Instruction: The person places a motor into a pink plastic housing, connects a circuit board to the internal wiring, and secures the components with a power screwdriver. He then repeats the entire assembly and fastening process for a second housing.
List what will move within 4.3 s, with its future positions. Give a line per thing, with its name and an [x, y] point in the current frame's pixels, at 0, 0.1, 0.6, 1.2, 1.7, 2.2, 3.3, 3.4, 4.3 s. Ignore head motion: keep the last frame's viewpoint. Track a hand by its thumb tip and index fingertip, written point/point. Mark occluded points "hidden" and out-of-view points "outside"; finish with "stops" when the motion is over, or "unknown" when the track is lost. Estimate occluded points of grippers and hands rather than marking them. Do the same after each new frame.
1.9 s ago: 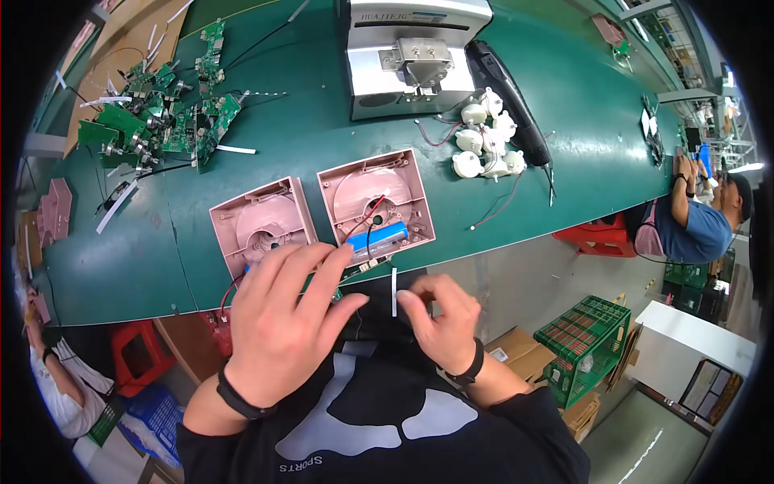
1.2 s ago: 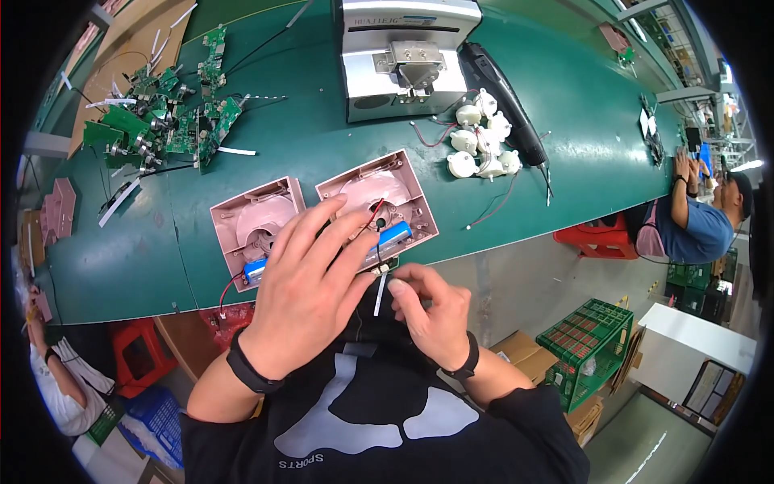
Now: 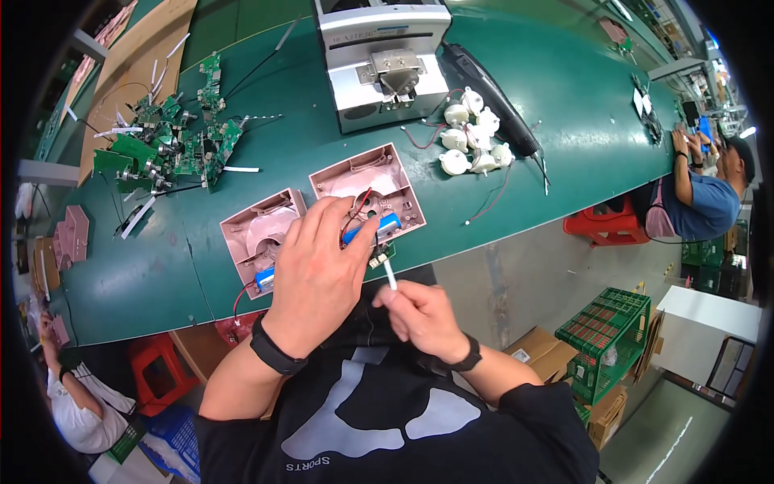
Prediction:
pink plastic housing with battery: [260, 237] [260, 237] [260, 237] [260, 237] [260, 237] [260, 237] [279, 257] [284, 257] [199, 313]
green circuit board: hidden hidden hidden [156, 174] [257, 307] [412, 357] [323, 348] [321, 348] [231, 422]
left hand: [361, 255]/[376, 219] [359, 251]/[372, 215] [361, 240]/[367, 206] [200, 170]/[188, 180] [242, 311]/[255, 305] [249, 321]/[220, 268] [276, 316]/[270, 279] [276, 320]/[275, 286] [214, 364]/[200, 340]
right hand: [374, 290]/[369, 307] [390, 289]/[389, 301] [397, 289]/[408, 286] [380, 327]/[389, 319] [333, 330]/[334, 282] [368, 382]/[365, 348] [307, 357]/[309, 332] [305, 355]/[305, 329] [265, 333]/[235, 304]

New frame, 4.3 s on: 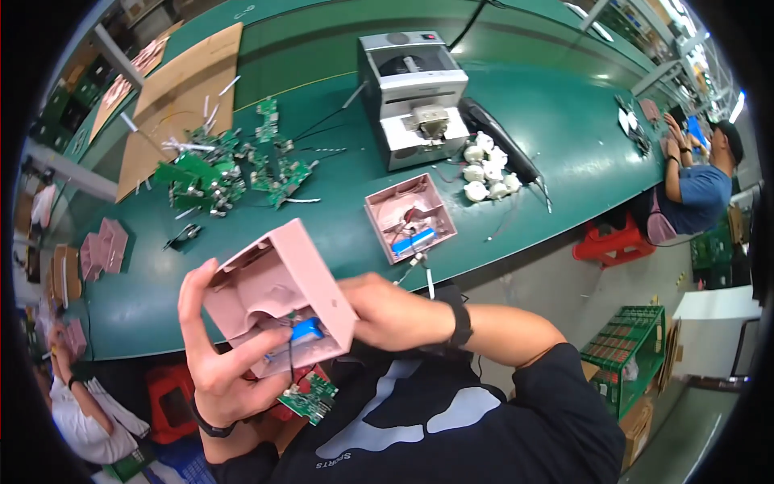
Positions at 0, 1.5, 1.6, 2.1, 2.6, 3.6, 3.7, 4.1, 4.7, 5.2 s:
pink plastic housing with battery: [279, 302] [339, 249] [346, 245] [345, 238] stops
green circuit board: [308, 394] [375, 301] stops
small white motor: hidden hidden hidden hidden [450, 188] [487, 270] [485, 288] [448, 297] [423, 228] [412, 228]
small white motor: hidden hidden hidden hidden hidden [462, 300] [451, 320] [412, 325] hidden hidden
left hand: [280, 357]/[279, 326] [332, 279]/[330, 254] [334, 288]/[336, 242] [354, 340]/[356, 295] [400, 371]/[418, 346] [433, 235]/[494, 252] [441, 264]/[492, 276] [450, 317]/[454, 295] [424, 297]/[424, 265] [432, 299]/[431, 271]
right hand: [330, 331]/[305, 304] [456, 201]/[479, 184] [459, 194]/[479, 179] [502, 125]/[506, 121] [438, 198]/[456, 187] [475, 292]/[479, 247] [474, 313]/[485, 271] [460, 320]/[467, 300] [451, 234]/[437, 223] [448, 235]/[424, 226]

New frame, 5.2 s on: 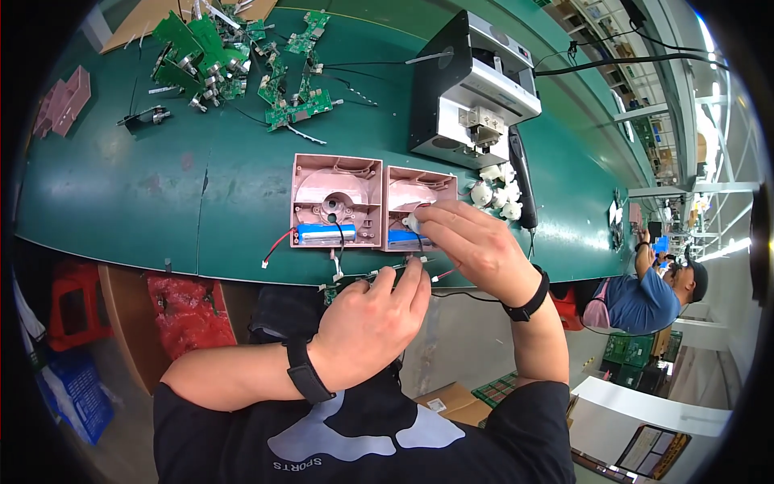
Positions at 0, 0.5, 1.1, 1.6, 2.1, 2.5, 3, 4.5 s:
small white motor: hidden hidden hidden hidden hidden [359, 318] [334, 298] [336, 213]
left hand: [400, 304]/[412, 274] [399, 307]/[410, 278] [396, 305]/[411, 275] [398, 307]/[410, 276] [397, 308]/[407, 278] [385, 329]/[404, 290] [344, 319]/[354, 268] [294, 203]/[286, 151]
right hand: [444, 244]/[427, 224] [445, 244]/[433, 226] [439, 242]/[428, 222] [414, 237]/[426, 215] [414, 229]/[424, 215] [420, 239]/[425, 221] [436, 248]/[455, 220] [351, 231]/[348, 212]

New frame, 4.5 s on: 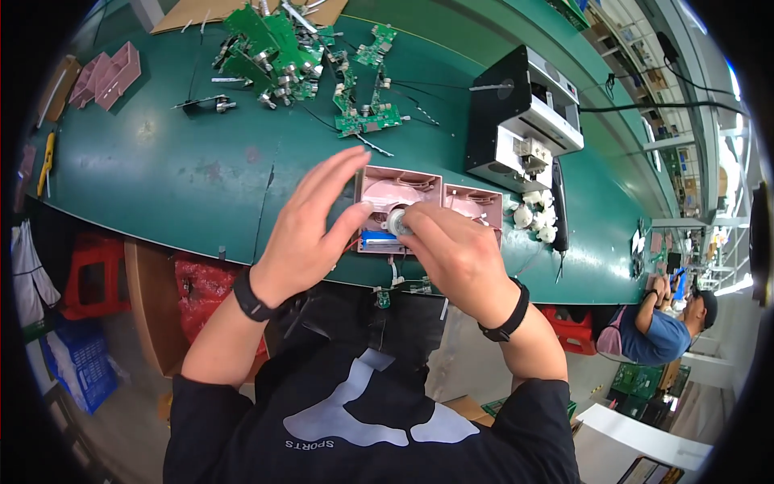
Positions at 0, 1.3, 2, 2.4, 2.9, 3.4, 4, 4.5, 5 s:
small white motor: [400, 221] [384, 220] [387, 217] [395, 217] [395, 214] [395, 216] [398, 217] [404, 213] [404, 216]
black power screwdriver: hidden [546, 203] [641, 211] [619, 149] [606, 243] [589, 234] [648, 193] [629, 251] [578, 261]
left hand: [363, 209]/[360, 160] [387, 222]/[394, 173] [389, 219]/[407, 173] [396, 217]/[416, 172] [397, 214]/[419, 167] [397, 214]/[418, 167] [401, 218]/[420, 173] [407, 210]/[424, 165] [406, 213]/[425, 170]
right hand: [411, 239]/[413, 222] [548, 197]/[558, 183] [682, 204]/[666, 181] [657, 130]/[635, 123] [643, 228]/[622, 202] [622, 219]/[596, 191] [690, 185]/[664, 157] [683, 241]/[657, 202] [592, 259]/[594, 206]

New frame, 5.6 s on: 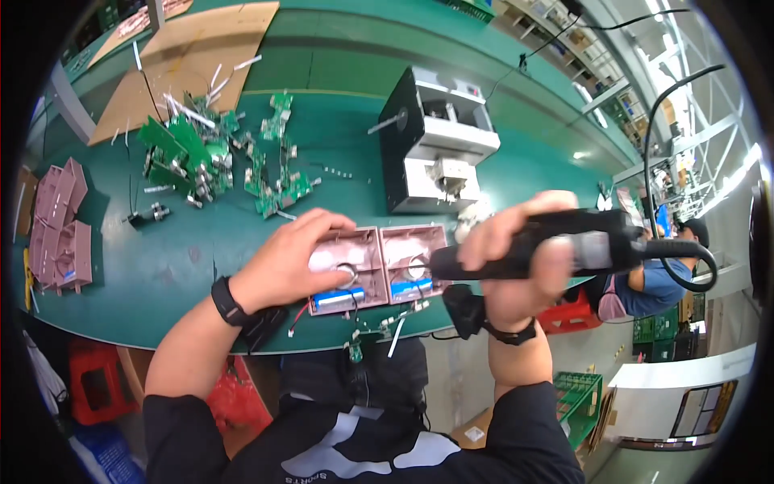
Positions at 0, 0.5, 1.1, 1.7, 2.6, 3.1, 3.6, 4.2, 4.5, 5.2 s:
pink plastic housing with battery: [347, 270] [349, 268] [349, 269] [351, 266] [347, 268] [341, 270] [333, 269] [357, 262] [334, 258] [297, 249]
green circuit board: [403, 317] [403, 317] [403, 317] [403, 317] [403, 317] [403, 317] [403, 317] [403, 317] [403, 317] [364, 322]
small white motor: [417, 267] [417, 267] [417, 267] [417, 267] [417, 267] [417, 267] [417, 267] [417, 267] [413, 267] [384, 274]
black power screwdriver: [538, 248] [573, 153] [383, 302] [347, 273] [536, 224] [296, 315] [207, 303] [592, 184] [523, 191] [501, 201]
left hand: [344, 274]/[350, 227] [345, 279]/[348, 226] [351, 276]/[358, 226] [353, 277]/[360, 224] [334, 226]/[341, 219] [342, 229]/[348, 224] [343, 226]/[348, 222] [377, 295]/[378, 263] [385, 288]/[375, 265] [331, 284]/[338, 259]
right hand: [569, 244]/[537, 197] [560, 107]/[539, 111] [514, 303]/[467, 207] [445, 256]/[430, 199] [629, 175]/[577, 150] [375, 334]/[380, 213] [341, 274]/[363, 196] [557, 138]/[556, 154] [503, 176]/[512, 173] [542, 219]/[533, 223]

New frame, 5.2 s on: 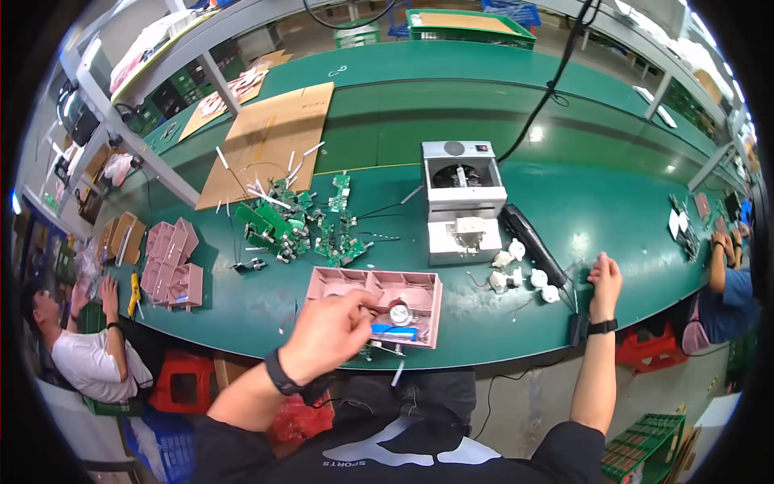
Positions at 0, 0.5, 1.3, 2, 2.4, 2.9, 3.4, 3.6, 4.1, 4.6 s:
pink plastic housing with battery: [408, 309] [340, 135] [409, 114] [439, 122] stops
pink plastic housing with battery: [341, 294] [290, 134] [339, 129] [377, 127] stops
green circuit board: [387, 348] [327, 174] [374, 153] [411, 138] [411, 138] [411, 138] hidden hidden hidden hidden
small white motor: [400, 313] [330, 141] [381, 129] [419, 122] [419, 122] [419, 122] hidden hidden hidden hidden
pink plastic housing with battery: hidden hidden hidden hidden hidden hidden [219, 256] [328, 314] [416, 323] [419, 305]
pink plastic housing with battery: hidden hidden hidden hidden hidden hidden [174, 274] [268, 302] [352, 316] [355, 313]
left hand: [366, 320]/[372, 302] [295, 148]/[300, 136] [401, 128]/[395, 116] [174, 250]/[165, 257] [169, 248]/[163, 250] [163, 252]/[158, 258] [199, 278]/[193, 290] [292, 316]/[283, 329] [328, 318]/[323, 308] [328, 332]/[316, 312]
right hand: [598, 252]/[591, 257] [604, 263]/[597, 273] [614, 268]/[607, 273] [595, 270]/[597, 266] [504, 329]/[508, 328] [456, 327]/[461, 326] [453, 325]/[458, 329] [444, 337]/[445, 328] [450, 352]/[460, 328] [447, 322]/[454, 298]

